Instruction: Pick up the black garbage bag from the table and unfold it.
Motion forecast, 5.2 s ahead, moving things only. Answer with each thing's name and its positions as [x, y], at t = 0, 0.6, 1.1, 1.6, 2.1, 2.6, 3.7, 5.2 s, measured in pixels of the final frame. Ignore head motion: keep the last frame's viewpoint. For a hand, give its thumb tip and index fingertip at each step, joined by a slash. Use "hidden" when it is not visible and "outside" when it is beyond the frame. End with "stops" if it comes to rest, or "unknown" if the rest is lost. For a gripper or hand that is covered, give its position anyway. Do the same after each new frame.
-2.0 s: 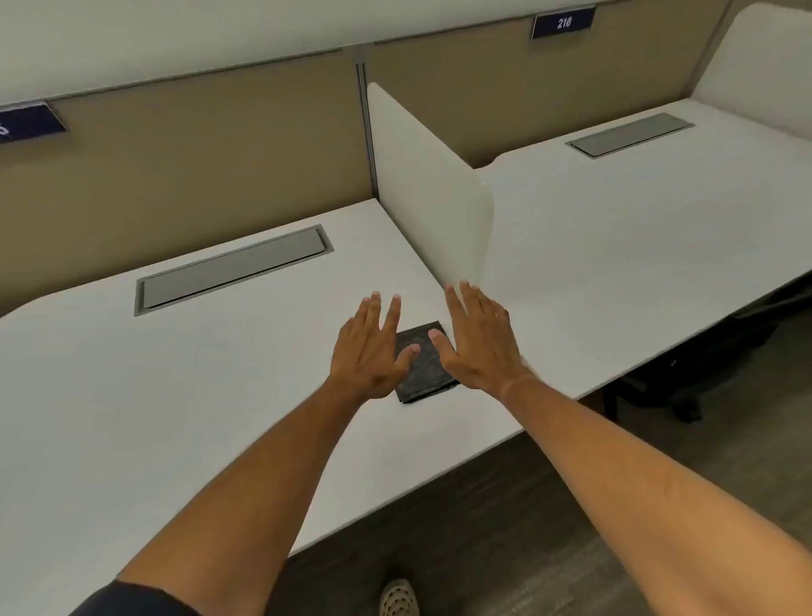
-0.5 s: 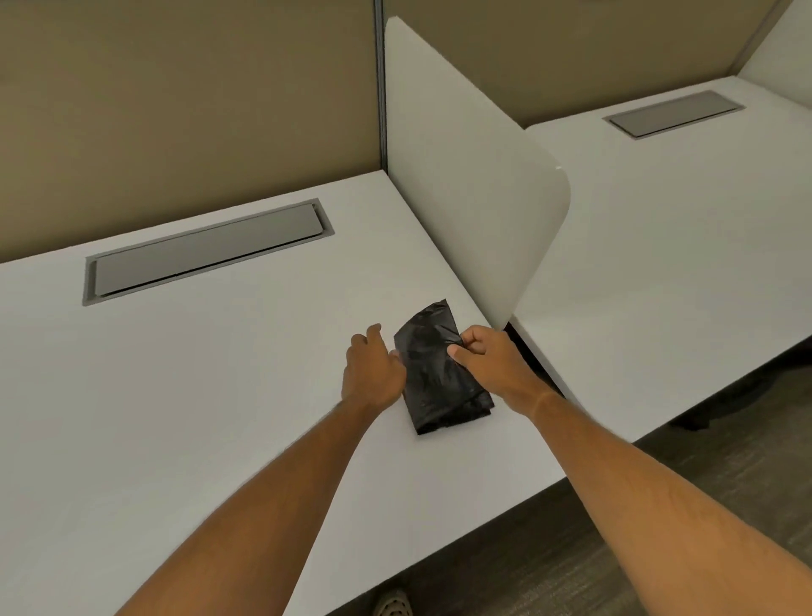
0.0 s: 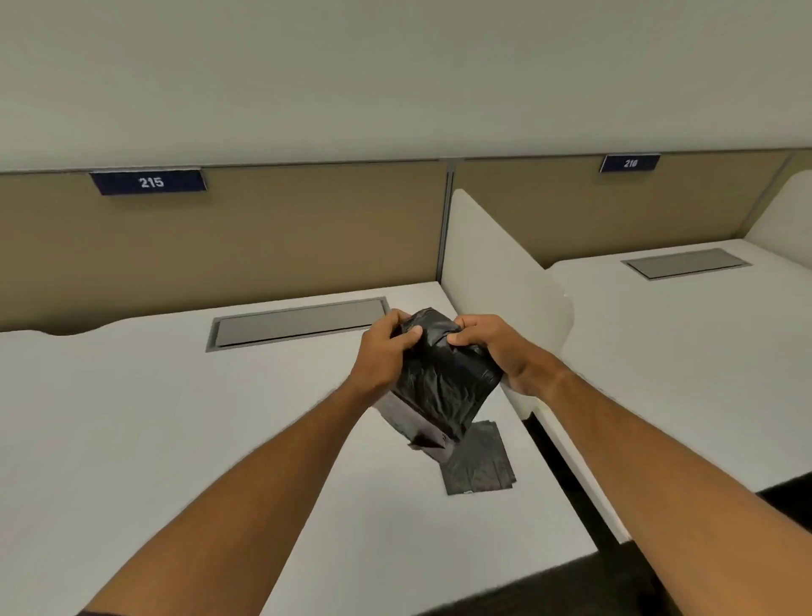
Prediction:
black garbage bag: [440, 378] [291, 418] [42, 542] outside outside [114, 451] outside outside
left hand: [419, 330]/[420, 334] [157, 332]/[171, 330] outside outside/[4, 442] outside outside outside outside
right hand: [448, 340]/[449, 346] [327, 460]/[331, 419] [148, 470]/[141, 474] outside [85, 378]/[78, 388] [402, 330]/[414, 333] [37, 318]/[52, 320] outside

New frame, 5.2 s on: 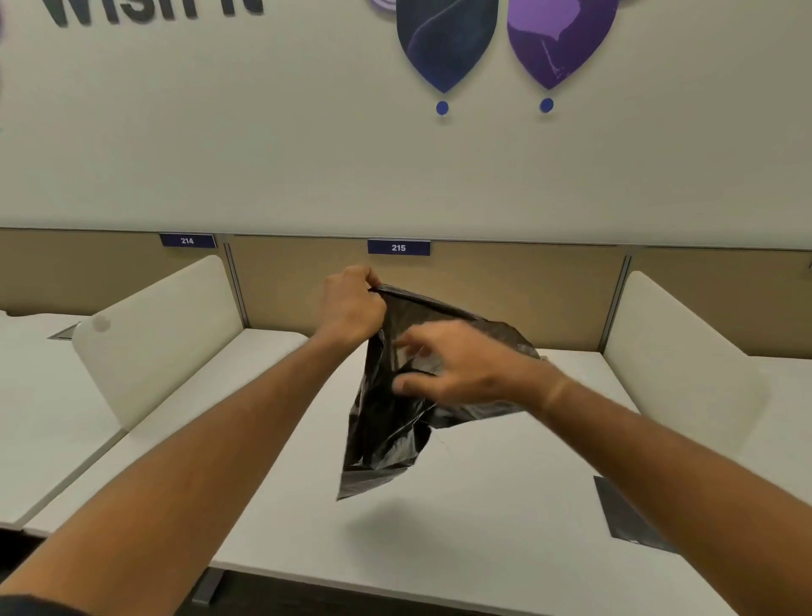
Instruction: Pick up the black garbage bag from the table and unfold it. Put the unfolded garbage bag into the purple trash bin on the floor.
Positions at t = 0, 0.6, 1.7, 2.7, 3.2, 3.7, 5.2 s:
black garbage bag: [400, 400] [420, 447] [335, 428] outside outside outside outside
left hand: [368, 296]/[382, 287] [341, 281]/[357, 278] [159, 364]/[164, 361] outside outside outside outside
right hand: [389, 385]/[392, 355] [436, 438]/[429, 438] [416, 346]/[412, 349] outside outside outside outside

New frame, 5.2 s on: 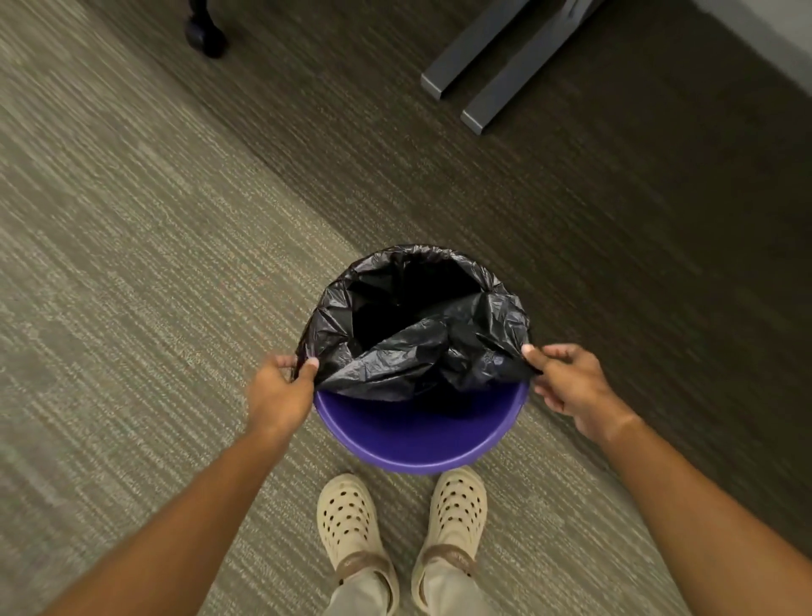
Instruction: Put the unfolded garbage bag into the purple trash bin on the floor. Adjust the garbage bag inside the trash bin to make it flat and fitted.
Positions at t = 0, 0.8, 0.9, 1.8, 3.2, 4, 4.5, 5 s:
black garbage bag: [416, 325] [425, 348] [426, 350] [417, 357] stops
left hand: [311, 359]/[298, 361] [291, 415]/[306, 401] [305, 407]/[314, 401] [340, 425]/[340, 423] [395, 410]/[380, 361] [408, 397]/[401, 358] [402, 391]/[386, 350] [396, 405]/[404, 383]
right hand: [521, 349]/[534, 353] [544, 388]/[539, 390] [532, 397]/[524, 397] [512, 417]/[497, 415] [416, 372]/[426, 349] [420, 328]/[411, 339] [429, 392]/[416, 363] [414, 350]/[408, 337]

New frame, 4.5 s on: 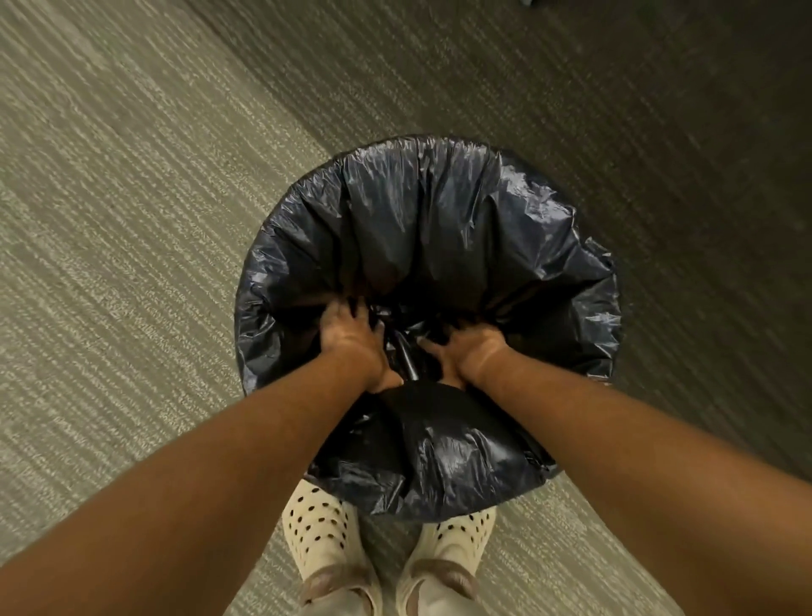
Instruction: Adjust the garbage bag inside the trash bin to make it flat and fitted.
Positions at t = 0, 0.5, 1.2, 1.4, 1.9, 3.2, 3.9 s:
left hand: [398, 370]/[379, 311] [390, 388]/[402, 357] [406, 304]/[405, 286] [343, 184]/[320, 137] [325, 143]/[328, 194] [294, 134]/[298, 195] [235, 254]/[269, 317]
right hand: [435, 372]/[420, 331] [418, 314]/[410, 294] [432, 284]/[430, 264] [514, 186]/[551, 123] [528, 133]/[526, 200] [542, 111]/[550, 189] [602, 187]/[590, 279]

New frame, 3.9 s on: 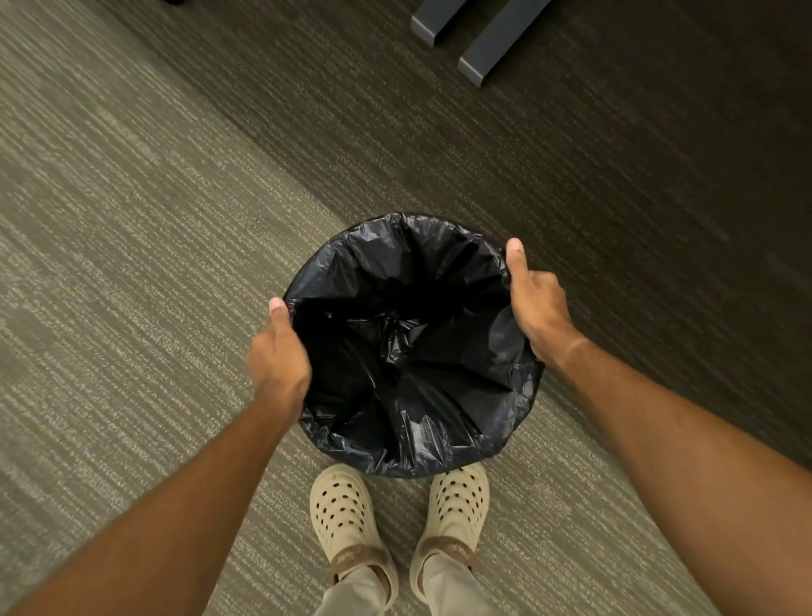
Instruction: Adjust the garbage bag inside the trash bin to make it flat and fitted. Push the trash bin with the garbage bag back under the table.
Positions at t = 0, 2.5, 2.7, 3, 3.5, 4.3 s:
black garbage bag: [411, 345] hidden [406, 338] [406, 343] [436, 307] [588, 59]
purple trash bin: [411, 347] [411, 347] [411, 347] [407, 347] [436, 310] [586, 65]

